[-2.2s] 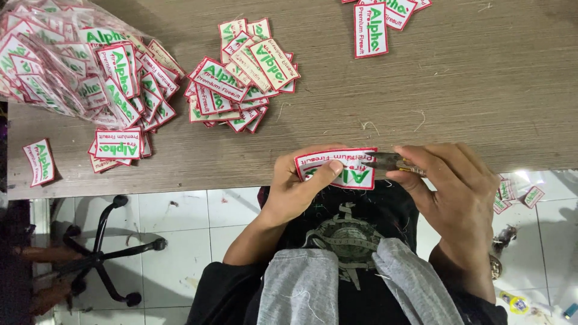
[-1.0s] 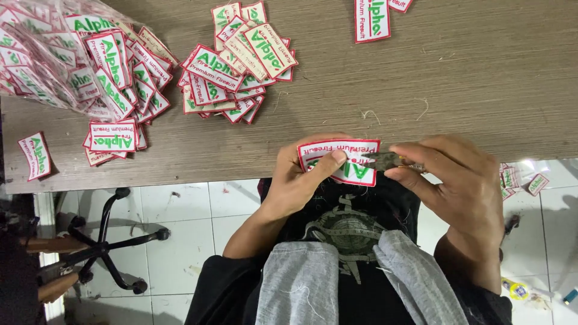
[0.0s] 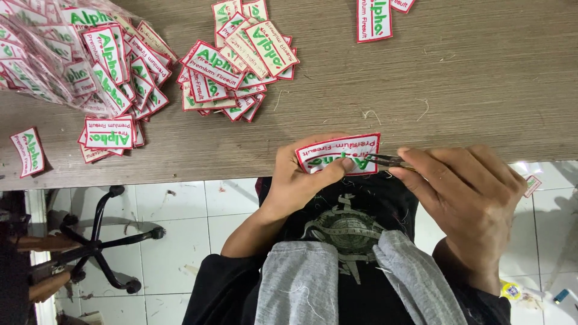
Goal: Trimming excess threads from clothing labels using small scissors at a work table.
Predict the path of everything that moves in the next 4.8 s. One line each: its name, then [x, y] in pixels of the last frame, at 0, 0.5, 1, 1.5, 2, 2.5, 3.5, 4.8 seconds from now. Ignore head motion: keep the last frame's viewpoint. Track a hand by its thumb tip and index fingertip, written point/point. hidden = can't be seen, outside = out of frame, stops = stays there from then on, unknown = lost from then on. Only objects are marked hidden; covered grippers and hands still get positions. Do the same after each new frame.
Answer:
red-bordered Alpha label: [340, 153] [334, 141] [337, 143] [335, 138] [346, 147] stops
yellow-handled thread snips: [396, 162] [399, 186] [394, 159] [410, 170] [384, 170] [415, 175] [391, 174] [420, 161]
left hand: [348, 163]/[350, 143] [344, 143]/[342, 147] [347, 147]/[350, 137] [345, 142]/[345, 133] [355, 153]/[354, 139] stops
right hand: [392, 160]/[404, 154] [387, 198]/[393, 175] [387, 155]/[399, 153] [389, 174]/[402, 157] [375, 143]/[367, 146] [382, 148]/[391, 136] [388, 143]/[377, 151] [367, 180]/[395, 140]

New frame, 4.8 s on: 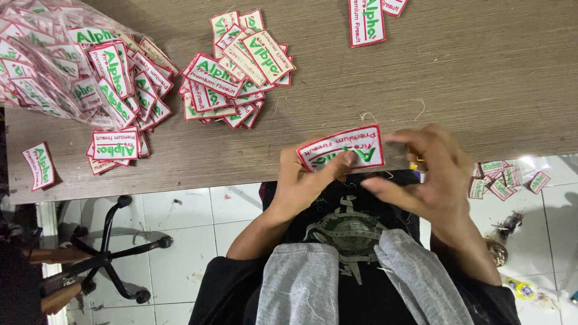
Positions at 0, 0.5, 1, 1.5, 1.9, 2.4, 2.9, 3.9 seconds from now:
yellow-handled thread snips: [415, 160] [448, 143] [399, 143] [392, 145] [404, 152] [394, 156] [386, 156] [401, 160]
left hand: [351, 153]/[352, 154] [352, 164]/[350, 167] [340, 144]/[357, 142] [344, 153]/[357, 148] [346, 152]/[359, 149] [346, 157]/[352, 151] [345, 159]/[345, 140] [361, 159]/[349, 133]
right hand: [363, 181]/[389, 141] [424, 117]/[411, 127] [379, 145]/[410, 137] [376, 154]/[397, 149] [387, 155]/[407, 159] [378, 159]/[401, 161] [368, 164]/[395, 156] [375, 156]/[384, 167]

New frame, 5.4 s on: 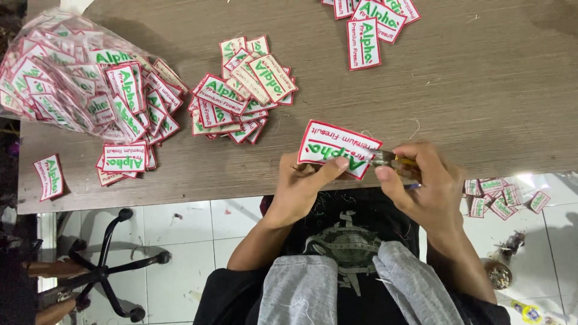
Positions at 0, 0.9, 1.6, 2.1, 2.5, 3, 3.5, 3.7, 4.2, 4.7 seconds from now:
red-bordered Alpha label: [339, 149] [347, 156] [336, 153] [329, 156] [333, 163] [328, 164] [331, 157] [331, 159] [329, 164] [326, 168]
yellow-handled thread snips: [397, 163] [382, 174] [388, 168] [405, 169] [395, 170] [409, 172] [407, 177] [399, 174] [391, 180] [411, 167]
left hand: [347, 162]/[345, 162] [354, 167]/[346, 178] [342, 164]/[341, 160] [340, 164]/[321, 177] [352, 171]/[347, 160] [348, 170]/[344, 172] [348, 168]/[336, 168] [350, 169]/[336, 173] [350, 172]/[342, 170] [347, 174]/[331, 180]
right hand: [379, 165]/[399, 152] [393, 152]/[376, 156] [366, 174]/[393, 161] [383, 171]/[412, 162] [375, 175]/[404, 164] [388, 183]/[413, 165] [388, 186]/[415, 167] [377, 180]/[408, 166] [371, 186]/[399, 175] [401, 174]/[412, 160]

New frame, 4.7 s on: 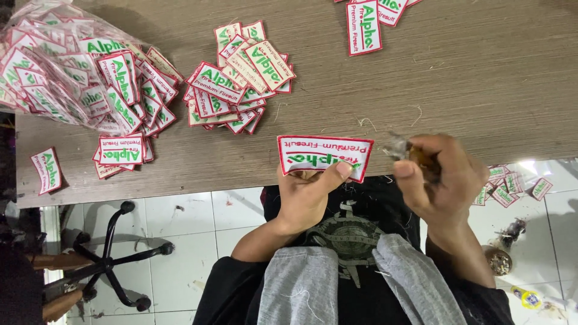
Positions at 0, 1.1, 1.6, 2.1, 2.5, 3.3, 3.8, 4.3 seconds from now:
red-bordered Alpha label: [325, 157] [333, 160] [359, 113] [359, 117] [349, 147] [353, 167] [367, 138] [364, 132]
yellow-handled thread snips: [413, 154] [396, 168] [423, 137] [418, 132] [409, 140] [454, 110] [435, 122] [432, 125]
left hand: [347, 162]/[331, 169] [369, 179]/[347, 143] [315, 115]/[320, 115] [341, 130]/[338, 103] [339, 139]/[338, 136] [343, 155]/[347, 155] [349, 156]/[354, 151] [327, 140]/[337, 142]
right hand: [402, 162]/[413, 147] [372, 161]/[375, 166] [398, 131]/[393, 132] [397, 130]/[391, 135] [386, 139]/[376, 137] [419, 94]/[409, 99] [400, 112]/[398, 122] [401, 117]/[401, 129]

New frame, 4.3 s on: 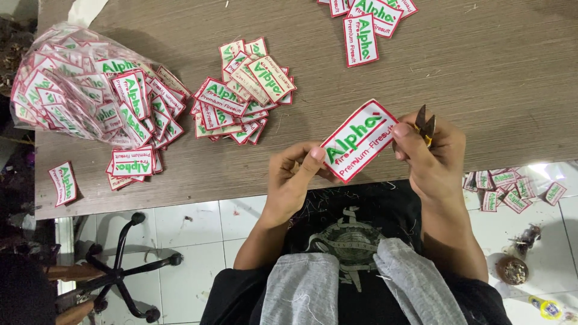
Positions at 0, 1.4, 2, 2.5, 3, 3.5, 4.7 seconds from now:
red-bordered Alpha label: [359, 141] [366, 128] [351, 131] [351, 135] [352, 146] [356, 152] [353, 165]
yellow-handled thread snips: [424, 132] [433, 132] [415, 135] [382, 148] [377, 143] [380, 157] [413, 160]
left hand: [323, 149]/[333, 150] [353, 169]/[339, 143] [329, 149]/[333, 138] [329, 149]/[331, 134] [331, 155]/[338, 147] [334, 151]/[339, 141] [326, 141]/[330, 136]
right hand: [394, 125]/[395, 137] [409, 123]/[401, 128] [392, 128]/[388, 134] [356, 148]/[380, 128] [360, 146]/[379, 126] [358, 157]/[376, 140] [381, 152]/[388, 162]

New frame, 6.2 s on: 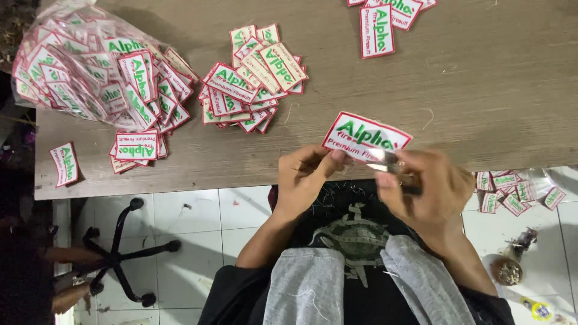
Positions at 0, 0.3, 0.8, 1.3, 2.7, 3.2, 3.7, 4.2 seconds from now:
red-bordered Alpha label: [367, 141] [373, 139] [376, 138] [377, 135] [340, 127] [347, 130] [355, 137] [353, 138]
yellow-handled thread snips: [397, 166] [384, 161] [390, 160] [433, 154] [376, 148] [383, 152] [430, 151] [405, 154]
left hand: [349, 153]/[347, 155] [353, 155]/[355, 157] [357, 157]/[358, 152] [356, 155]/[355, 150] [350, 147]/[345, 150] [351, 148]/[347, 146] [356, 158]/[350, 153] [350, 166]/[343, 144]
right hand: [380, 173]/[401, 153] [367, 159]/[385, 153] [371, 161]/[389, 149] [406, 147]/[410, 157] [370, 151]/[380, 152] [367, 159]/[388, 149] [400, 153]/[409, 141] [388, 148]/[389, 159]

